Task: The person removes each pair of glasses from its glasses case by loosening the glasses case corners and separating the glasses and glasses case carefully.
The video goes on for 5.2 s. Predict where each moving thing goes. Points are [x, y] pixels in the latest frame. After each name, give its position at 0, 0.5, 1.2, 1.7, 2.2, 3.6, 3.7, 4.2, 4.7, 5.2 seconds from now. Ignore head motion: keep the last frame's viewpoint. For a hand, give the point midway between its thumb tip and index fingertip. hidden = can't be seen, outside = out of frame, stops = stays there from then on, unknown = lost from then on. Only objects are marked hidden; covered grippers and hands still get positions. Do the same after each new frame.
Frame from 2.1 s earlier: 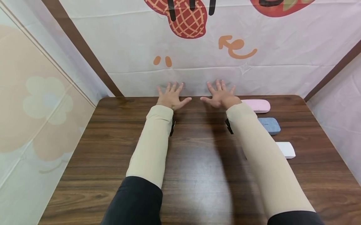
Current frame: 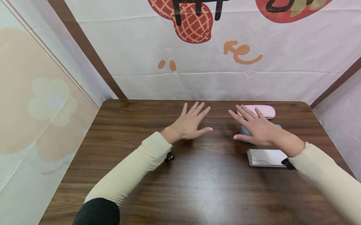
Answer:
white glasses case: [272, 158] [272, 158] [272, 158] [272, 158] [273, 158] [271, 158] [271, 158] [268, 156] [263, 153] [254, 150]
left hand: [204, 117] [218, 126] [239, 141] [248, 148] [253, 158] [251, 158] [251, 158] [248, 155] [241, 151] [232, 148]
right hand: [223, 124] [236, 132] [257, 145] [267, 153] [270, 158] [272, 160] [272, 160] [269, 159] [263, 155] [255, 151]

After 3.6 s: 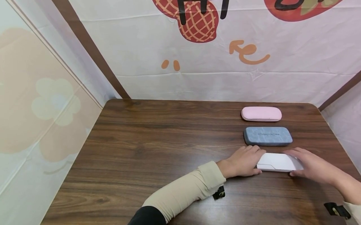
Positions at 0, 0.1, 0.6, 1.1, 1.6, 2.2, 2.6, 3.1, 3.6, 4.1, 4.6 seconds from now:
white glasses case: [278, 162] [278, 162] [275, 160] [269, 156] [260, 153] [246, 151] [237, 149] [223, 149] [211, 149] [202, 148] [200, 148]
left hand: [256, 161] [257, 161] [253, 158] [246, 154] [237, 151] [224, 147] [215, 147] [202, 147] [190, 146] [182, 145] [179, 145]
right hand: [278, 164] [278, 164] [275, 162] [269, 158] [260, 155] [248, 151] [239, 150] [226, 150] [213, 148] [205, 148] [202, 147]

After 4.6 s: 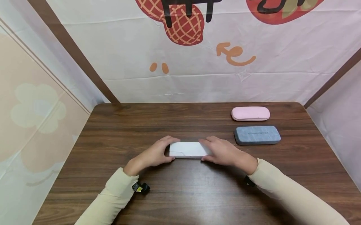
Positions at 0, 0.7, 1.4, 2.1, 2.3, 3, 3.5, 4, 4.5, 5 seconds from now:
right hand: [193, 149] [194, 149] [195, 150] [195, 150] [195, 149] [195, 146] [194, 141] [195, 136] [195, 132] [197, 131]

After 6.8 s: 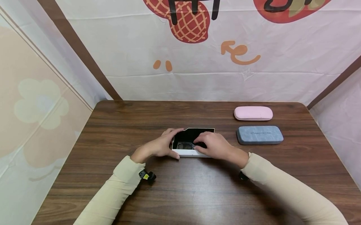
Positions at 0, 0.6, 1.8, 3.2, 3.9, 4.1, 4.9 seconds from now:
tortoiseshell sunglasses: [193, 146] [193, 146] [193, 143] [197, 140] [194, 158] [192, 163] [186, 172]
right hand: [186, 146] [186, 146] [187, 143] [191, 142] [189, 159] [188, 163] [182, 172]

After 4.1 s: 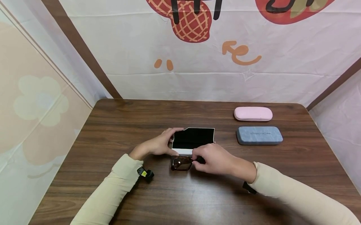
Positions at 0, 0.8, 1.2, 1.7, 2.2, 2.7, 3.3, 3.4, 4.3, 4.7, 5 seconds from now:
tortoiseshell sunglasses: [192, 162] [186, 172] [183, 172] [180, 173] [177, 173] stops
right hand: [188, 163] [182, 172] [180, 171] [176, 172] [172, 172] [169, 172] stops

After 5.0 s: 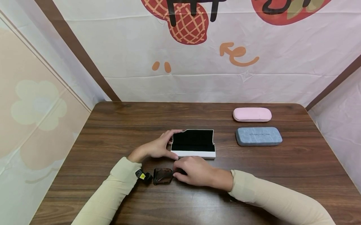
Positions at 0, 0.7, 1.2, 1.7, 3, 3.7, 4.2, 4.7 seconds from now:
right hand: [168, 174] [167, 171] [169, 166] [170, 161] [181, 144] [186, 139] [189, 135] [192, 133]

